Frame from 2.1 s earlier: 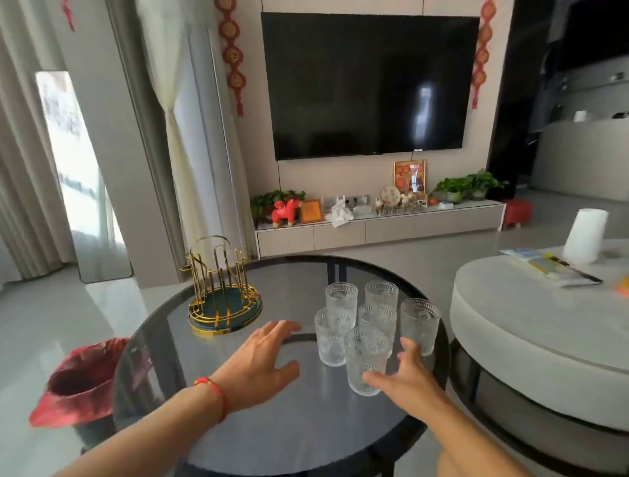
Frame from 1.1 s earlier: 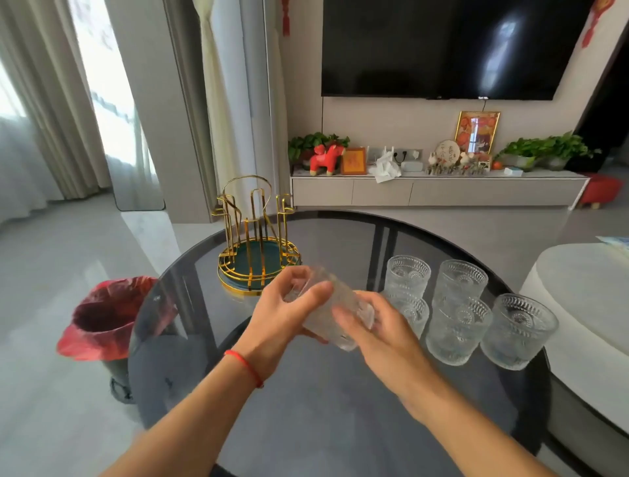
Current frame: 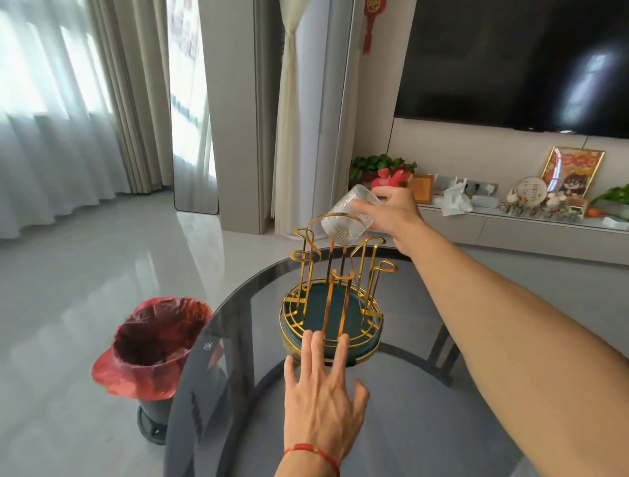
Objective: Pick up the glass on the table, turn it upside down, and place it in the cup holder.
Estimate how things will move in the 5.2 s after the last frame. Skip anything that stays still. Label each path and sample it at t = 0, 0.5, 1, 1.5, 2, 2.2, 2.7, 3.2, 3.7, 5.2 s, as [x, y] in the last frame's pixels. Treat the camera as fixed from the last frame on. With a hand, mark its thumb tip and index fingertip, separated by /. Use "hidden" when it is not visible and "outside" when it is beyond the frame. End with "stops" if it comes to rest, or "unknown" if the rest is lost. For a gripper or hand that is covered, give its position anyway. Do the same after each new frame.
clear ribbed glass: [351, 214] [341, 246] stops
clear ribbed glass: outside outside outside outside outside [499, 455] [451, 408] [422, 218] [316, 198] [300, 252]
left hand: [363, 378]/[344, 332] [363, 382]/[346, 336] [358, 377]/[339, 328] outside/[531, 403] outside/[514, 420] [550, 473]/[469, 389] [374, 374]/[354, 356] [367, 386]/[350, 336] [365, 385]/[350, 335] [384, 401]/[371, 356]
right hand: [350, 204]/[370, 191] [340, 254]/[342, 221] [418, 244]/[404, 230] outside outside [545, 471]/[533, 435] [485, 399]/[459, 395] [440, 199]/[439, 206] [310, 176]/[337, 171] outside/[566, 448]

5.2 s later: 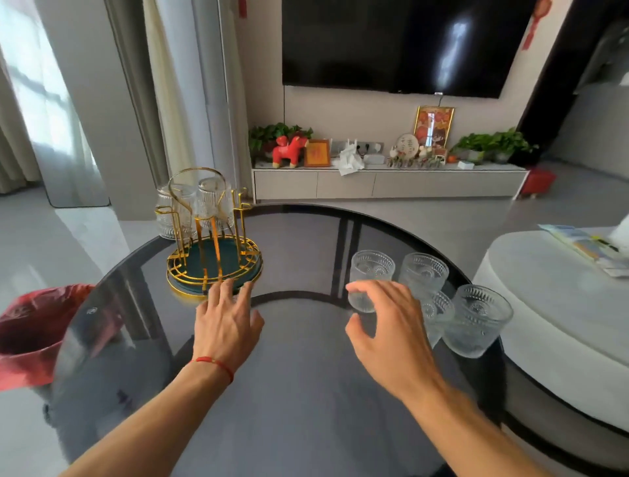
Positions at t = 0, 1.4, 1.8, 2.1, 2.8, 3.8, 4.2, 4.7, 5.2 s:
clear ribbed glass: [434, 317] [313, 309] [313, 272] [286, 191] [247, 208] stops
clear ribbed glass: [371, 275] [371, 275] [371, 275] [371, 275] [371, 275] [371, 275] [371, 275] [369, 290] [322, 313]
left hand: [258, 311]/[247, 282] [308, 304]/[295, 305] [239, 296]/[220, 274] [244, 304]/[224, 274] [242, 300]/[224, 271] [235, 314]/[226, 279] [385, 310]/[343, 257] [390, 286]/[352, 260] [314, 290]/[298, 297]
right hand: [354, 316]/[347, 291] [334, 300]/[323, 302] [320, 260]/[330, 253] [288, 174]/[300, 183] [228, 203]/[249, 175] [351, 313]/[342, 291] [394, 312]/[395, 330] [401, 330]/[405, 347] [350, 303]/[337, 309]

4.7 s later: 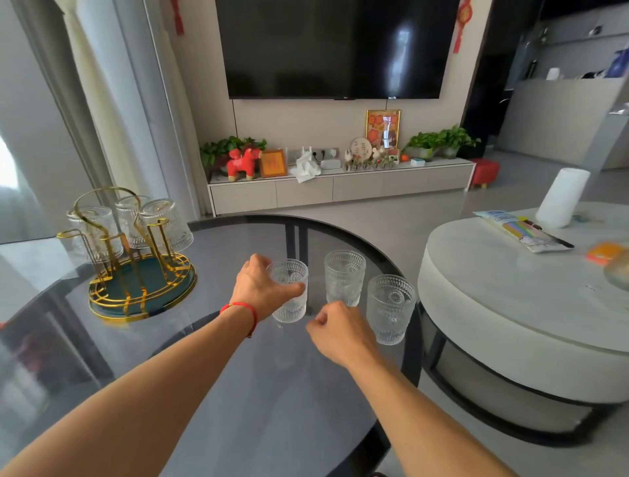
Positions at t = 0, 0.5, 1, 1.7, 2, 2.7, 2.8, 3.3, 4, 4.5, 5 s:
clear ribbed glass: [289, 290] [238, 319] [218, 283] [77, 232] [77, 252] [81, 256] stops
clear ribbed glass: [390, 309] [390, 309] [390, 309] [390, 309] [390, 309] [390, 309] [390, 309] [390, 309] [308, 327] [211, 312] [184, 222]
left hand: [304, 284]/[272, 263] [221, 297]/[215, 306] [155, 324]/[131, 287] [155, 323]/[129, 290] [153, 324]/[129, 291] [153, 328]/[147, 298] [170, 335]/[177, 297] [268, 385]/[273, 361] [272, 370]/[256, 317] [194, 294]/[195, 293] [171, 328]/[147, 292]
right hand: [316, 325]/[321, 340] [262, 305]/[255, 313] [228, 274]/[230, 270] [64, 204]/[82, 181] [57, 237]/[66, 215] [162, 269]/[158, 251] [211, 287]/[203, 271] [416, 303]/[421, 290] [296, 357]/[304, 309] [214, 305]/[221, 299] [168, 211]/[210, 190]

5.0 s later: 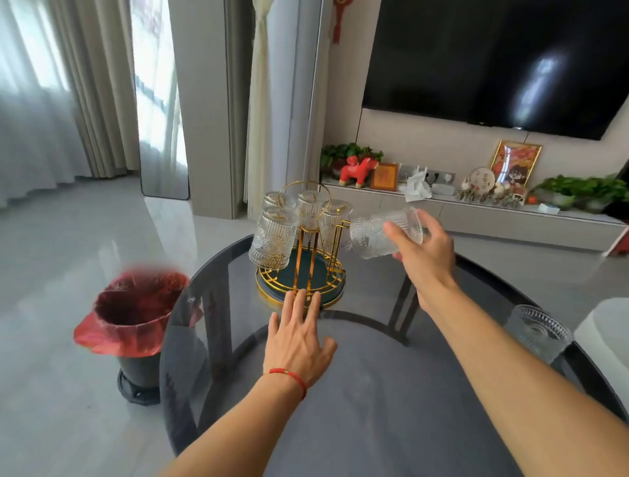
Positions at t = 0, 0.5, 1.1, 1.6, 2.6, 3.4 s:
clear ribbed glass: [386, 233] [344, 231] [338, 244] [340, 252] stops
clear ribbed glass: [537, 334] [537, 334] [537, 334] [537, 334] [403, 329] [319, 227]
left hand: [334, 331]/[316, 287] [334, 328]/[311, 287] [332, 330]/[314, 292] [396, 368]/[393, 318] [410, 308]/[376, 298] [320, 332]/[304, 284]
right hand: [385, 221]/[413, 206] [331, 223]/[362, 197] [340, 252]/[360, 211] [529, 355]/[550, 345] [397, 357]/[417, 317] [308, 225]/[327, 180]

